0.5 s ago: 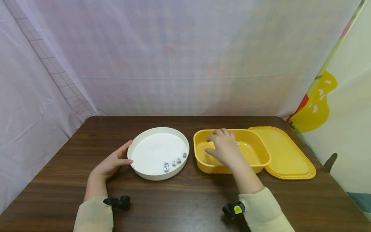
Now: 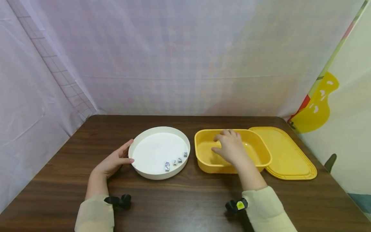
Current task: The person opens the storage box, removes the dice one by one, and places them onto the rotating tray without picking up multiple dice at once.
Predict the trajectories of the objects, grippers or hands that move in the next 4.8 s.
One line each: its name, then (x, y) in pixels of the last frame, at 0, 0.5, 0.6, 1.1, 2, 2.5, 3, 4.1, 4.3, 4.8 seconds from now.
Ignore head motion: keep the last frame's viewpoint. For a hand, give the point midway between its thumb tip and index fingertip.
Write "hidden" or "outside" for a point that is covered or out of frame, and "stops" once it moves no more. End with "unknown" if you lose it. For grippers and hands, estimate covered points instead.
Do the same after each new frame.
small white die: hidden hidden hidden hidden (237, 145) (237, 145) (237, 146) (233, 147) (232, 150) (229, 150)
right hand: (217, 144) (223, 144) (224, 144) (230, 142) (239, 142) (239, 145) (238, 146) (236, 149) (235, 151) (233, 150)

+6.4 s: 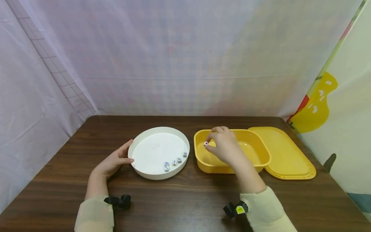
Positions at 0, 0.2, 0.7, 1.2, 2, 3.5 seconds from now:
small white die: (206, 144) (202, 145) (193, 148) (187, 151) (181, 152) (178, 156)
right hand: (211, 145) (207, 145) (199, 149) (194, 152) (187, 153) unknown

